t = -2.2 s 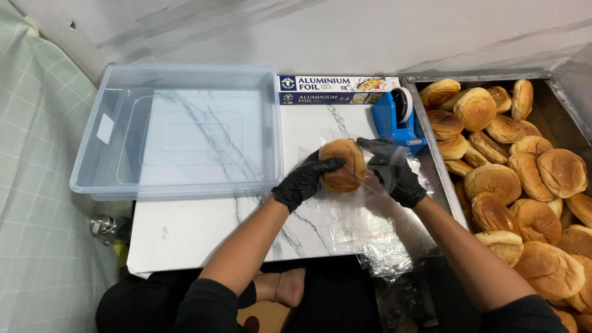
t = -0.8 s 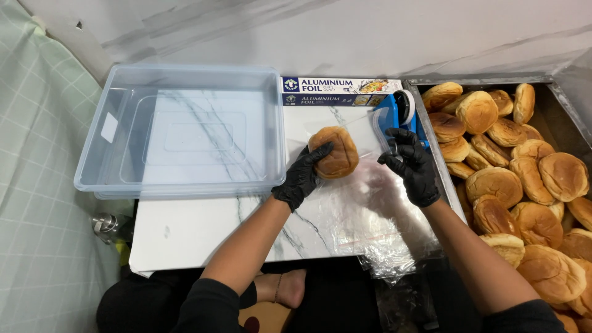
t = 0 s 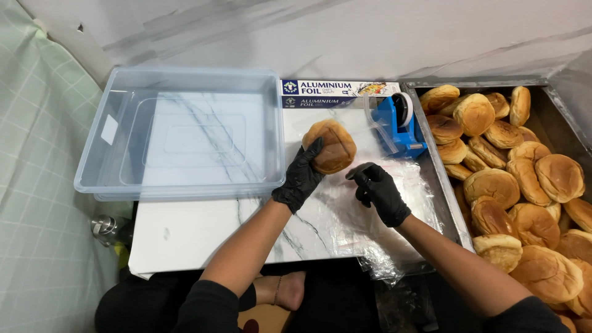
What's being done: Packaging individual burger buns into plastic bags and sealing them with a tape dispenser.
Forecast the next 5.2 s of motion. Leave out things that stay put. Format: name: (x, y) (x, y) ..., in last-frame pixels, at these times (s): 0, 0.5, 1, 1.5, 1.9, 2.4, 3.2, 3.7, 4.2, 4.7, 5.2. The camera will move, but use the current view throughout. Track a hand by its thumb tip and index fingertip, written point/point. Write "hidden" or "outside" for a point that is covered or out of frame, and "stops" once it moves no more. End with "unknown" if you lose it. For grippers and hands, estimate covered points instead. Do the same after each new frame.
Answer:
burger bun in a clear plastic bag: (330, 146) (339, 152) (341, 148) (348, 153) (358, 156) (355, 158) (353, 161) (355, 159) (354, 162) stops
left hand: (320, 140)/(321, 134) (317, 138)/(326, 135) (329, 143)/(329, 135) (340, 143)/(338, 134) (332, 143)/(329, 135) (330, 139)/(326, 144) (331, 140)/(326, 136) (342, 134)/(345, 131) (333, 138)/(341, 129) (340, 159)/(346, 129) (329, 141)/(340, 131)
right hand: (354, 171)/(355, 171) (366, 162)/(369, 162) (368, 159)/(373, 156) (360, 161)/(363, 154) (373, 154)/(375, 145) (371, 157)/(374, 149) (369, 160)/(372, 151) (371, 150)/(373, 139) (378, 144)/(373, 136) (374, 145)/(371, 133) (367, 150)/(364, 142)

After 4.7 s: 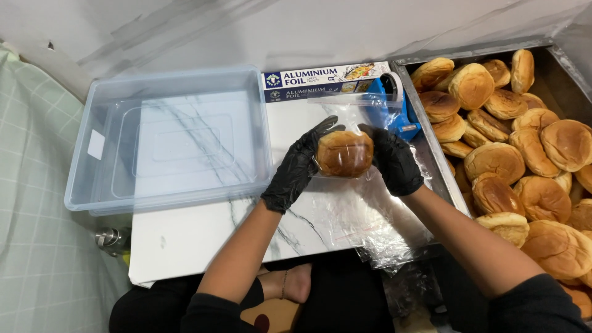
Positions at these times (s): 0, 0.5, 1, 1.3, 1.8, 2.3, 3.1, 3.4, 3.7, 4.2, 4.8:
burger bun in a clear plastic bag: (345, 154) (347, 158) (357, 150) (353, 153) (348, 156) (338, 150) (329, 142) (338, 151) (342, 156) (351, 155) (348, 157)
left hand: (329, 153)/(334, 120) (318, 135)/(329, 122) (327, 145)/(325, 145) (335, 141)/(326, 134) (323, 134)/(330, 129) (311, 128)/(319, 122) (300, 118)/(305, 113) (316, 124)/(322, 122) (325, 129)/(328, 125) (334, 141)/(329, 130) (324, 134)/(328, 131)
right hand: (365, 134)/(362, 121) (360, 140)/(356, 131) (364, 139)/(360, 125) (366, 143)/(361, 125) (364, 149)/(357, 128) (365, 126)/(357, 122) (360, 145)/(360, 139) (365, 136)/(362, 123) (364, 134)/(360, 124) (369, 132)/(364, 125) (372, 131)/(366, 128)

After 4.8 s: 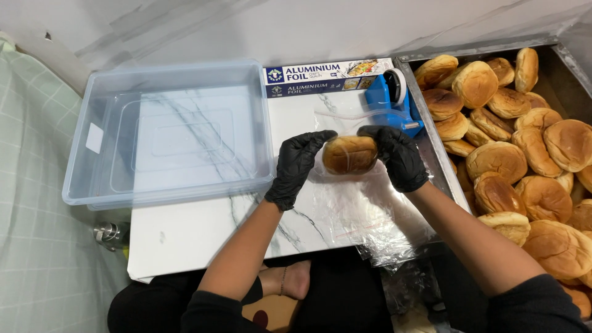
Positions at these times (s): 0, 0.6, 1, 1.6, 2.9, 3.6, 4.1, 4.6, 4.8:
burger bun in a clear plastic bag: (350, 154) (344, 146) (345, 135) (342, 140) (341, 142) (343, 141) (343, 138) (348, 147) (352, 154)
left hand: (325, 130)/(330, 128) (315, 129)/(319, 128) (315, 130)/(321, 128) (312, 132)/(313, 135) (313, 134)/(310, 139) (327, 141)/(336, 124) (348, 161)/(359, 137) (351, 157)/(326, 113) (352, 173)/(350, 157)
right hand: (374, 129)/(368, 126) (375, 128)/(373, 122) (384, 131)/(382, 130) (379, 130)/(376, 130) (376, 134)/(378, 143) (369, 140)/(377, 146) (378, 130)/(380, 137) (393, 126)/(391, 129) (396, 125)/(395, 130)

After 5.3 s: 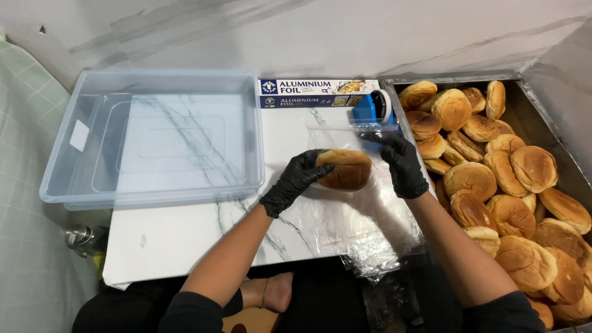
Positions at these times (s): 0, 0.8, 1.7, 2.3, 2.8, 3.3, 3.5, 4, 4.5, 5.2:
burger bun in a clear plastic bag: (344, 169) (329, 154) (333, 155) (334, 160) (355, 146) (363, 140) (354, 146) (341, 144) (339, 148) (353, 160)
left hand: (333, 168)/(329, 151) (323, 148)/(316, 132) (325, 148)/(317, 132) (299, 133)/(305, 127) (313, 145)/(314, 149) (350, 173)/(343, 143) (359, 178)/(334, 139) (322, 156)/(315, 135) (327, 158)/(320, 134) (338, 168)/(303, 126)
right hand: (386, 148)/(377, 135) (359, 152)/(361, 146) (349, 168)/(353, 163) (342, 171)/(346, 158) (355, 153)/(360, 144) (357, 154)/(365, 138) (332, 180)/(355, 140) (338, 170)/(350, 134) (322, 192)/(336, 145) (358, 165)/(354, 146)

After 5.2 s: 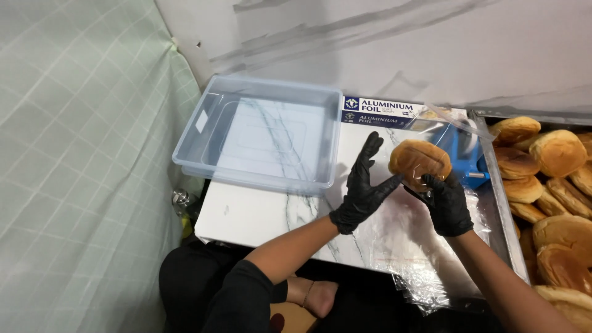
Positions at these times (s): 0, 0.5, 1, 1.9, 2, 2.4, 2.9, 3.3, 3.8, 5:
burger bun in a clear plastic bag: (420, 165) (411, 184) (335, 96) (319, 98) (322, 103) stops
empty clear plastic bag: hidden hidden hidden hidden hidden hidden hidden hidden (435, 232) (409, 217)
left hand: (406, 176)/(377, 135) (396, 184)/(390, 153) (320, 98)/(312, 79) (312, 96)/(304, 84) (300, 80)/(283, 73) (297, 108)/(287, 98) (299, 100)/(293, 87) (326, 183)/(324, 166) (334, 205)/(330, 191) (398, 197)/(382, 155)
right hand: (429, 182)/(428, 164) (383, 187)/(388, 182) (409, 198)/(402, 178) (426, 182)/(397, 179) (419, 186)/(395, 183) (422, 183)/(396, 181) (423, 182)/(399, 180) (434, 177)/(411, 177) (445, 175)/(424, 176) (412, 189)/(413, 172)

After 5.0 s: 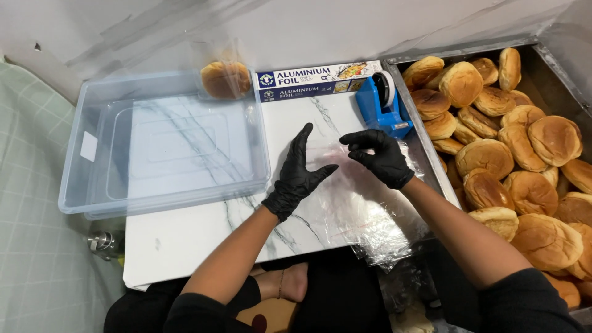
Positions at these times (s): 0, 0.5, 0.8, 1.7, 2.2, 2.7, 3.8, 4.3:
empty clear plastic bag: (351, 183) (342, 166) (339, 158) (350, 172) (348, 168) (348, 161) (357, 185) (349, 173)
left hand: (336, 166)/(310, 126) (326, 157)/(310, 130) (324, 156)/(307, 132) (322, 155)/(318, 154) (319, 156)/(316, 155) (324, 157)/(315, 140) (320, 146)/(334, 151) (316, 160)/(316, 149)
right hand: (348, 153)/(345, 136) (347, 148)/(355, 117) (350, 152)/(353, 123) (364, 139)/(362, 123) (362, 145)/(356, 130) (369, 137)/(368, 122) (367, 137)/(363, 119) (363, 141)/(358, 123)

